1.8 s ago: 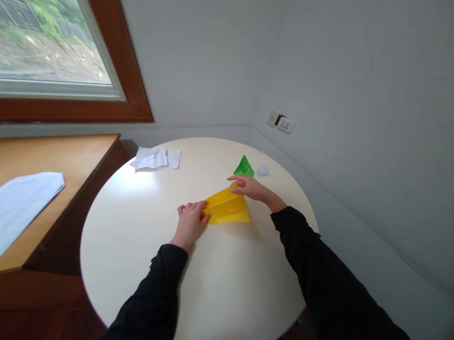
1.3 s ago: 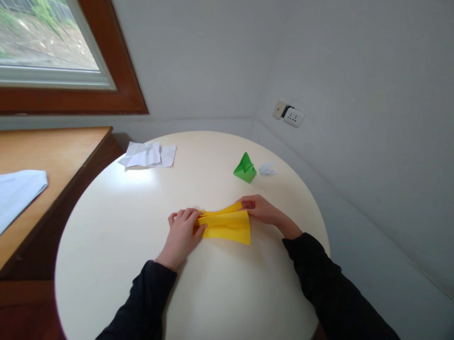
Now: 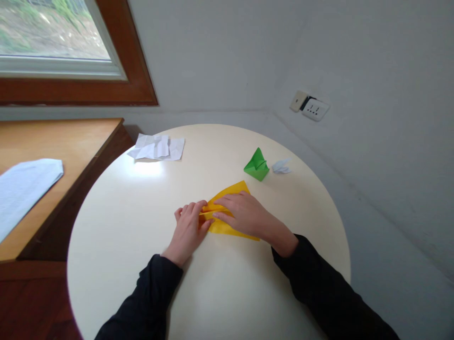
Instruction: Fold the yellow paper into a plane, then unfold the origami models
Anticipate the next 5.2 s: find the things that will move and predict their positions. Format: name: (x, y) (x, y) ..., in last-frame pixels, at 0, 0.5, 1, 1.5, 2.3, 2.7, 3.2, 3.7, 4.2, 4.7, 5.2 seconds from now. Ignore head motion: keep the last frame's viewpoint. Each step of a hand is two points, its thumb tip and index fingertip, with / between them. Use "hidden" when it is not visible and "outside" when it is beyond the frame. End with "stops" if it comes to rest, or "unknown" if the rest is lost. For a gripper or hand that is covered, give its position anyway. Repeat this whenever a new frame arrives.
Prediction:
yellow paper sheet: (228, 212) (229, 215) (227, 214) (227, 212) (232, 208) (232, 210) (234, 211) (231, 214) (232, 211) (224, 186) (203, 183)
left hand: (207, 218)/(208, 207) (209, 220)/(210, 207) (210, 219)/(212, 210) (206, 219)/(210, 216) (209, 220)/(214, 206) (209, 219)/(213, 215) (214, 224)/(214, 207) (209, 217)/(213, 218) (210, 216)/(211, 219) (201, 205)/(201, 208) (203, 208)/(209, 206)
right hand: (214, 211)/(213, 208) (222, 217)/(218, 210) (232, 214)/(227, 217) (229, 211)/(226, 213) (223, 217)/(219, 210) (225, 215)/(223, 211) (226, 221)/(219, 212) (237, 216)/(232, 211) (257, 204)/(251, 205) (264, 182)/(264, 179) (208, 205)/(209, 194)

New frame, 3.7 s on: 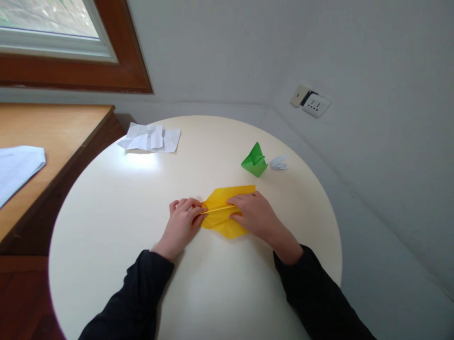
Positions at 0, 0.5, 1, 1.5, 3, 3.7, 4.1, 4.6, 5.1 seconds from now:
yellow paper sheet: (227, 210) (228, 207) (220, 181) (199, 177) (201, 190) (203, 200) (203, 207) (202, 201) (203, 202)
left hand: (204, 213)/(207, 214) (205, 212)/(206, 215) (196, 200)/(196, 204) (198, 203)/(204, 202) (177, 197)/(162, 178) (190, 221)/(196, 203) (183, 229)/(203, 221) (192, 227)/(196, 233) (194, 236)/(187, 239)
right hand: (232, 212)/(228, 206) (253, 200)/(247, 201) (262, 178)/(262, 175) (203, 201)/(204, 189) (221, 200)/(224, 181) (223, 230)/(214, 217) (234, 226)/(223, 226) (225, 205)/(234, 213) (228, 205)/(234, 212)

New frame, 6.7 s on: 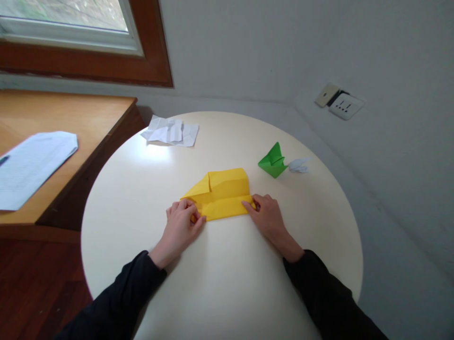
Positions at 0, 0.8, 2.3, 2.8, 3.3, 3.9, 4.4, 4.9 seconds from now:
yellow paper sheet: (221, 195) (221, 195) (220, 194) (219, 194) (223, 201) (227, 214) (227, 210) (229, 210)
left hand: (201, 216)/(198, 223) (201, 216)/(195, 223) (232, 239)/(224, 216) (232, 239)/(226, 217) (197, 233)/(205, 223) (194, 230)/(199, 215) (205, 215)/(206, 197) (201, 214)/(206, 197)
right hand: (244, 201)/(252, 210) (243, 201)/(252, 210) (246, 201)/(247, 203) (248, 202)/(248, 194) (261, 225)/(251, 223) (269, 236)/(253, 228) (211, 213)/(208, 193) (214, 216)/(212, 197)

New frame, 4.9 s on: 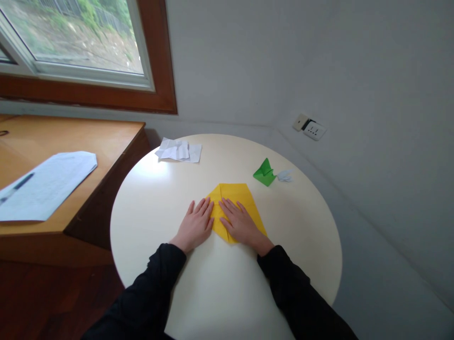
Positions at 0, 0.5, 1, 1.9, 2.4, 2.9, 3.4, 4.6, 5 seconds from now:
left hand: (211, 217)/(214, 203) (205, 223)/(215, 214) (207, 225)/(218, 213) (207, 233)/(212, 233) (215, 235)/(218, 231) (208, 243)/(217, 231) (207, 232)/(207, 238) (209, 236)/(216, 230) (227, 255)/(221, 230)
right hand: (221, 218)/(218, 203) (223, 216)/(222, 200) (230, 214)/(221, 203) (234, 219)/(223, 206) (226, 237)/(224, 235) (230, 243)/(220, 242) (227, 225)/(236, 233) (228, 221)/(230, 219) (228, 221)/(230, 219)

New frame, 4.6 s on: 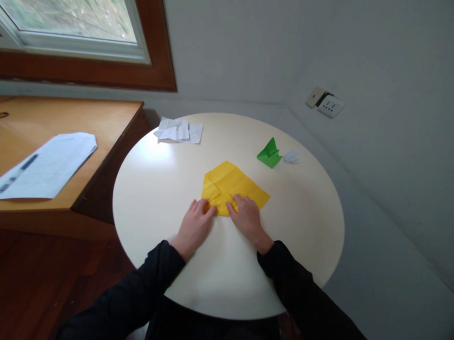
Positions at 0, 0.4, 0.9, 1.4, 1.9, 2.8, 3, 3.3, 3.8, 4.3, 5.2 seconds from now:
yellow paper sheet: (232, 190) (232, 190) (232, 190) (232, 192) (245, 233) (244, 236) (245, 237) (245, 238) (243, 239) stops
left hand: (208, 215)/(216, 210) (225, 233)/(220, 210) (224, 232)/(221, 210) (223, 231)/(221, 210) (216, 225)/(219, 215) stops
right hand: (228, 202)/(231, 201) (228, 202)/(230, 200) (232, 205)/(237, 194) (259, 217)/(249, 207) (230, 224)/(221, 215) (229, 199)/(231, 196) (227, 196)/(233, 196) (229, 199)/(228, 195) (235, 197)/(230, 201) (239, 202)/(228, 204) (234, 205)/(230, 208)

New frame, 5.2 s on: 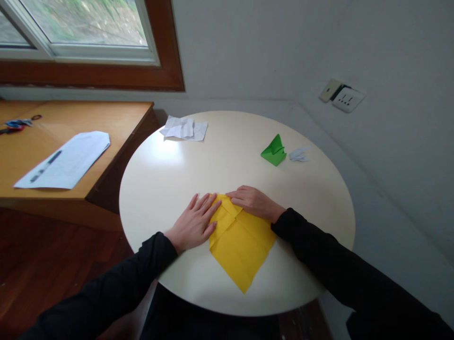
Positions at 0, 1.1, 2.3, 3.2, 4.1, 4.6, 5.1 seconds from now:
yellow paper sheet: (240, 239) (240, 240) (242, 241) (243, 240) (244, 239) (241, 237) (247, 213)
right hand: (232, 202)/(230, 205) (240, 216)/(229, 203) (239, 199)/(242, 202) (234, 213)/(228, 198) (236, 210)/(232, 195) (250, 202)/(249, 189) (232, 246)/(227, 224)

